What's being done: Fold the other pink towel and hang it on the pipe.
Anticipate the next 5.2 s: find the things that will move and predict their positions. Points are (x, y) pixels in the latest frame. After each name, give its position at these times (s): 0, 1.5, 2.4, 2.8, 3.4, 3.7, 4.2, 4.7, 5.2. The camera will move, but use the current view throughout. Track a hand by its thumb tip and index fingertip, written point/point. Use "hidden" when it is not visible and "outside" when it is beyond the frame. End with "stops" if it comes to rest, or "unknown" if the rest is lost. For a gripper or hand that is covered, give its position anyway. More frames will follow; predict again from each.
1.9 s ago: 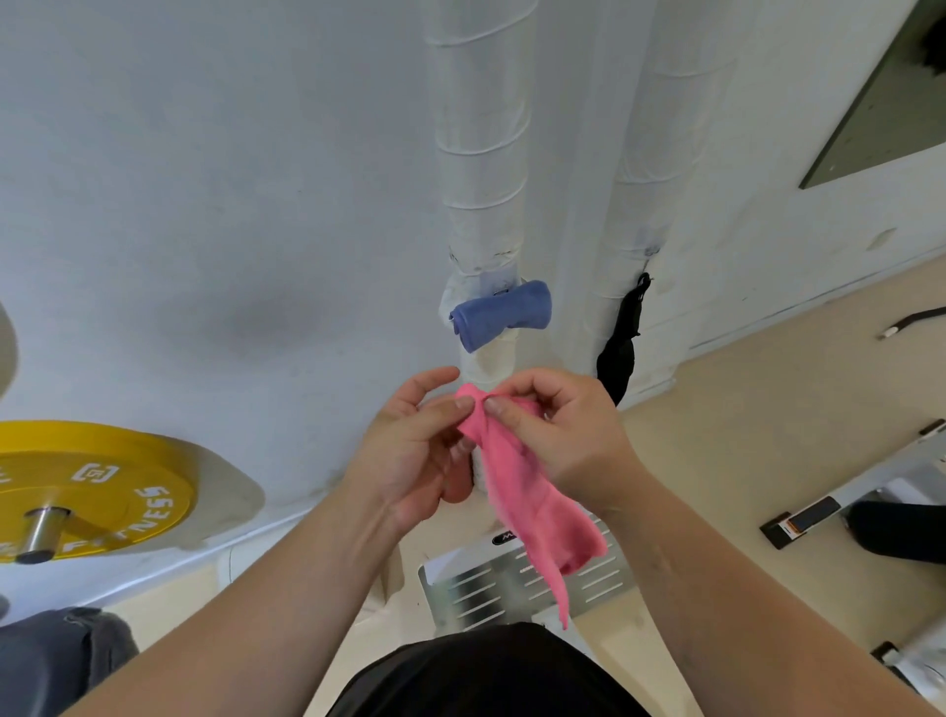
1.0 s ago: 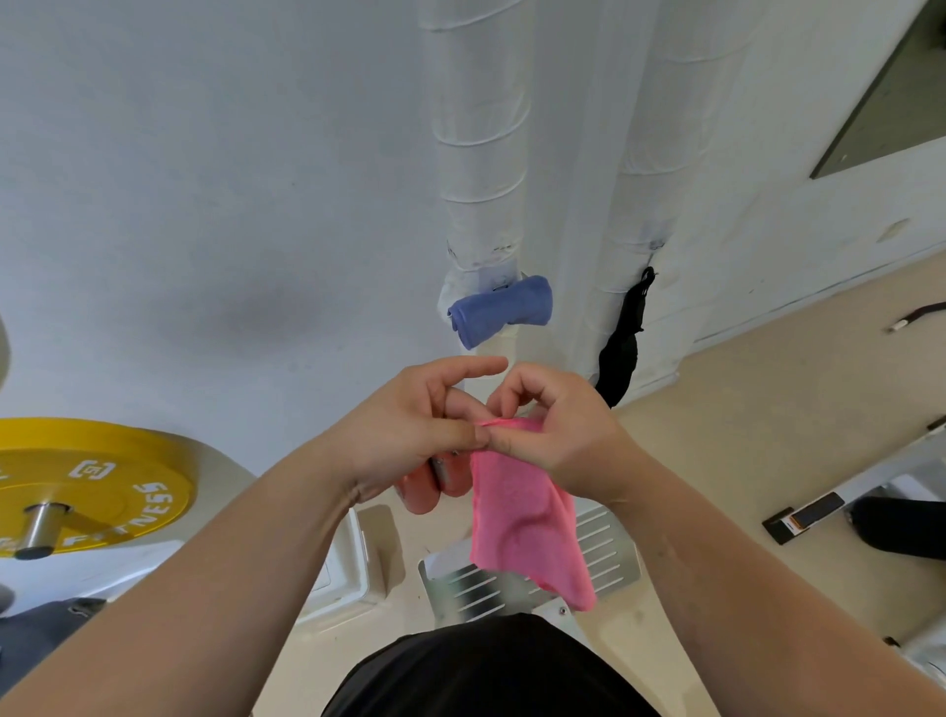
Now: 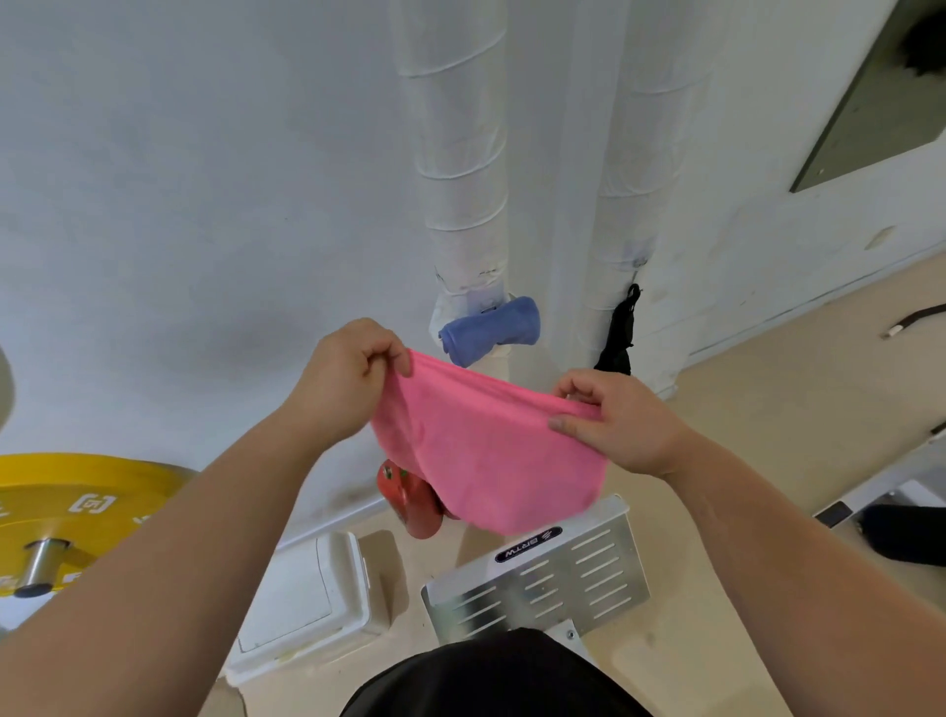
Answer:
pink towel: (491, 444) (485, 491) (462, 467) (522, 434) (558, 446) (504, 447) (423, 455) (382, 466) (286, 453)
left hand: (362, 363)/(403, 372) (461, 413)/(462, 371) (438, 390)/(453, 364) (438, 407)/(477, 353) (527, 371)/(558, 355) (447, 348)/(489, 307) (302, 415)/(316, 367) (320, 470)/(347, 424) (298, 466)/(289, 427)
right hand: (550, 423)/(554, 413) (473, 436)/(492, 434) (515, 450)/(535, 446) (548, 377)/(569, 359) (581, 418)/(581, 403) (548, 492)/(527, 470) (520, 490)/(517, 476) (427, 432)/(415, 426) (318, 451)/(307, 415)

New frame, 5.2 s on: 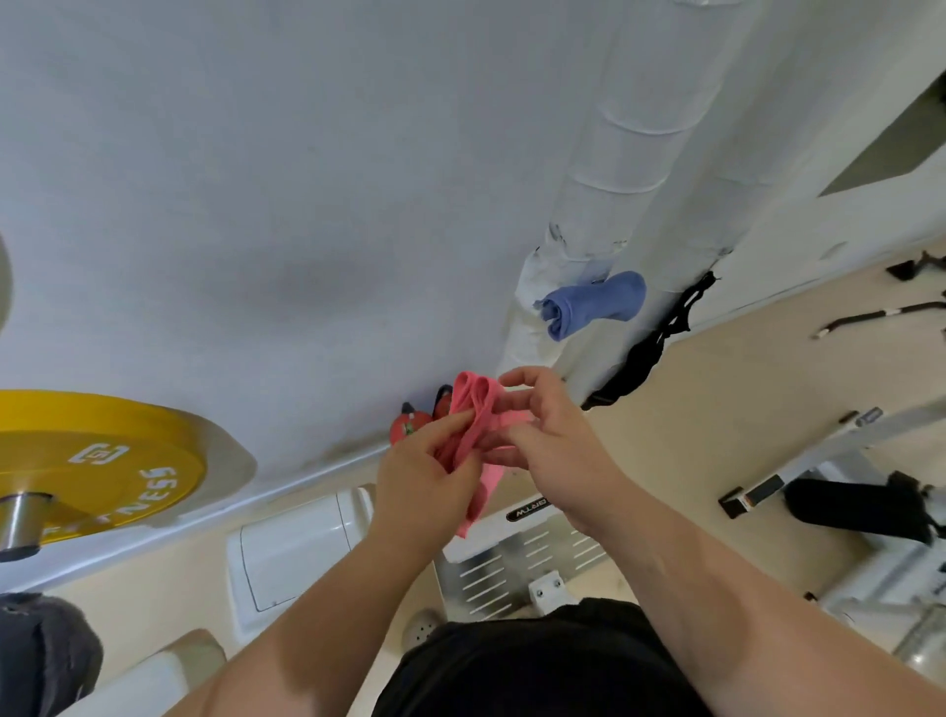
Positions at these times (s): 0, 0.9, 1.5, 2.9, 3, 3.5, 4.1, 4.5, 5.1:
pink towel: (475, 432) (511, 396) (632, 261) outside outside outside outside outside outside
left hand: (484, 447)/(502, 406) (470, 424)/(433, 333) (640, 285)/(659, 225) outside outside outside outside outside outside
right hand: (503, 430)/(494, 390) (564, 377)/(545, 362) (685, 293)/(680, 233) outside outside outside outside outside outside

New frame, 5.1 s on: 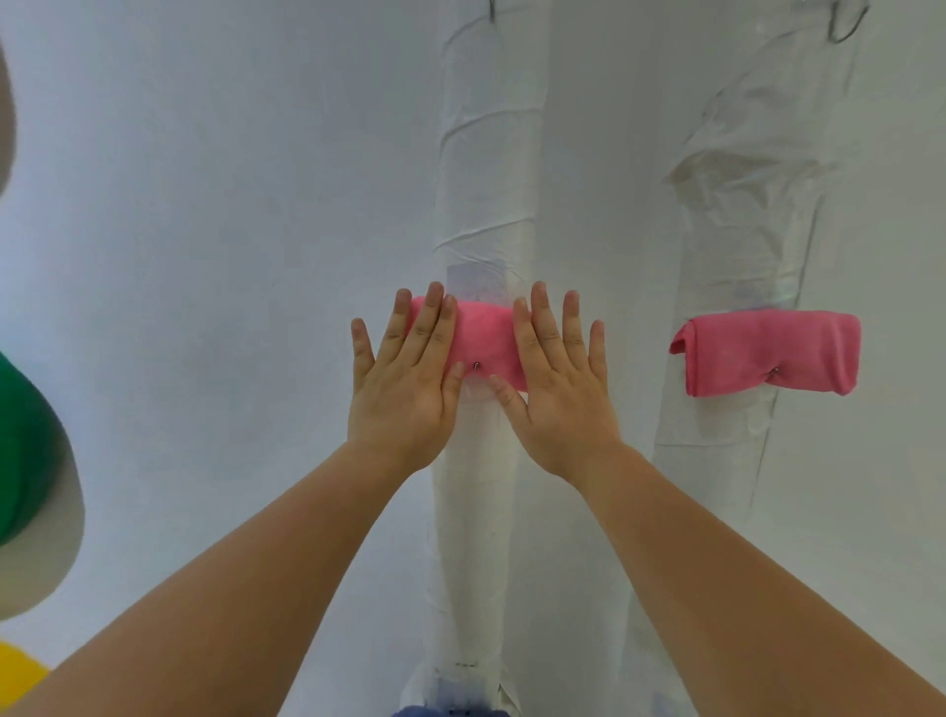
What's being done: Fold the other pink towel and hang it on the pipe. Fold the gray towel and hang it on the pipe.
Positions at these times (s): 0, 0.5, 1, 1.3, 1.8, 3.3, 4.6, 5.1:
left hand: (457, 357)/(440, 297) (407, 387)/(390, 316) (384, 683)/(425, 598) outside unknown
right hand: (494, 370)/(526, 299) (473, 386)/(516, 315) outside/(506, 642) outside unknown

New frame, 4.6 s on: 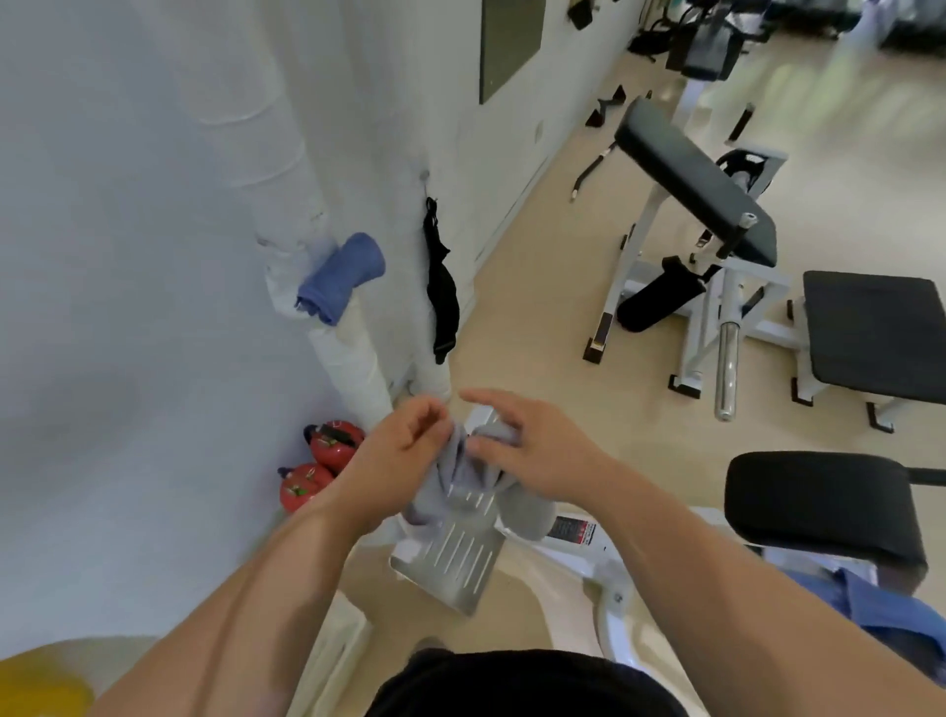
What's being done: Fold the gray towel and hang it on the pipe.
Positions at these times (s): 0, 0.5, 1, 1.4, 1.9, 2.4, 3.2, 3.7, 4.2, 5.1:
gray towel: (473, 480) (402, 434) (409, 402) (413, 362) (401, 348) (428, 383) (428, 376) (423, 367) (338, 357) (358, 302)
left hand: (448, 419)/(448, 438) (342, 459)/(328, 458) (372, 363)/(381, 364) (411, 352)/(374, 291) (390, 329)/(389, 292) (384, 314)/(383, 315) (382, 299)/(400, 299) (388, 291)/(394, 307) (196, 285)/(216, 285) (153, 300)/(192, 273)
right hand: (469, 439)/(455, 403) (431, 341)/(422, 355) (436, 331)/(421, 327) (423, 319)/(400, 299) (408, 314)/(389, 278) (408, 288)/(414, 298) (395, 287)/(411, 301) (394, 287)/(402, 302) (418, 341)/(451, 336) (441, 171)/(424, 168)

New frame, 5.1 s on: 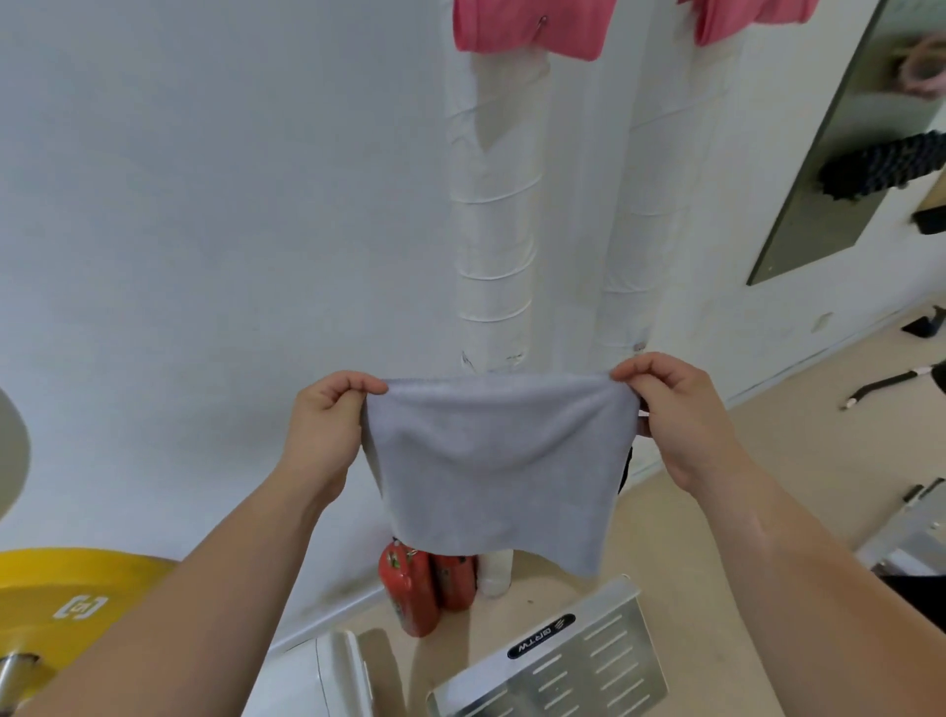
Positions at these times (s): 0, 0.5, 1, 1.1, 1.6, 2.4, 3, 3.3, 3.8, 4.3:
gray towel: (500, 463) (470, 511) (492, 553) (485, 541) (495, 546) (522, 412) (557, 430) (568, 434) (489, 422) (467, 478)
left hand: (355, 398)/(385, 393) (453, 439)/(455, 398) (477, 470)/(491, 471) (481, 470)/(496, 471) (465, 454)/(481, 458) (456, 355)/(466, 309) (545, 389)/(582, 295) (538, 371)/(582, 341) (449, 337)/(498, 334) (359, 402)/(397, 382)
right hand: (634, 384)/(613, 380) (489, 456)/(489, 450) (470, 484)/(476, 475) (473, 481)/(483, 467) (496, 489)/(523, 480) (581, 342)/(589, 336) (595, 364)/(584, 376) (604, 359)/(592, 367) (523, 491)/(517, 478) (549, 540)/(536, 517)

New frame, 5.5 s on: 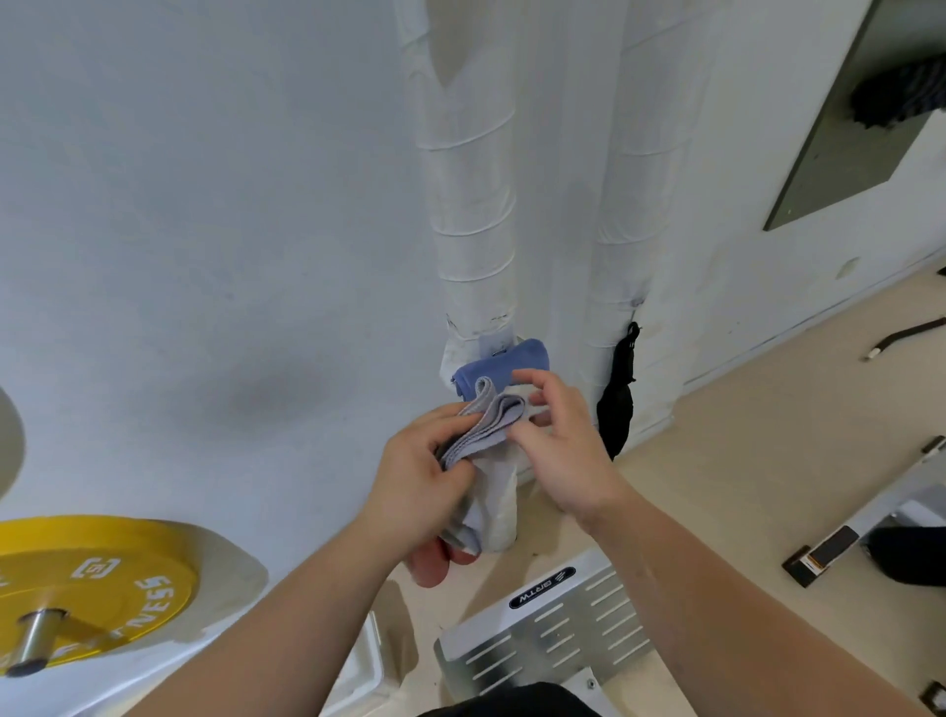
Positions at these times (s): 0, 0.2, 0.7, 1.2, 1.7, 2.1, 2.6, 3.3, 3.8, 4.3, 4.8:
gray towel: (485, 455) (498, 472) (490, 452) (427, 397) (438, 340) (597, 255) (833, 14) outside outside outside outside
left hand: (454, 470)/(494, 413) (462, 464)/(509, 411) (446, 445)/(402, 382) (414, 420)/(406, 377) (419, 361)/(414, 317) (573, 269)/(565, 235) (812, 44)/(825, 4) outside outside outside outside
right hand: (507, 419)/(510, 372) (513, 474)/(521, 350) (522, 382)/(524, 330) (454, 388)/(440, 365) (457, 371)/(456, 326) (622, 254)/(617, 224) (860, 11)/(857, 2) outside outside outside outside

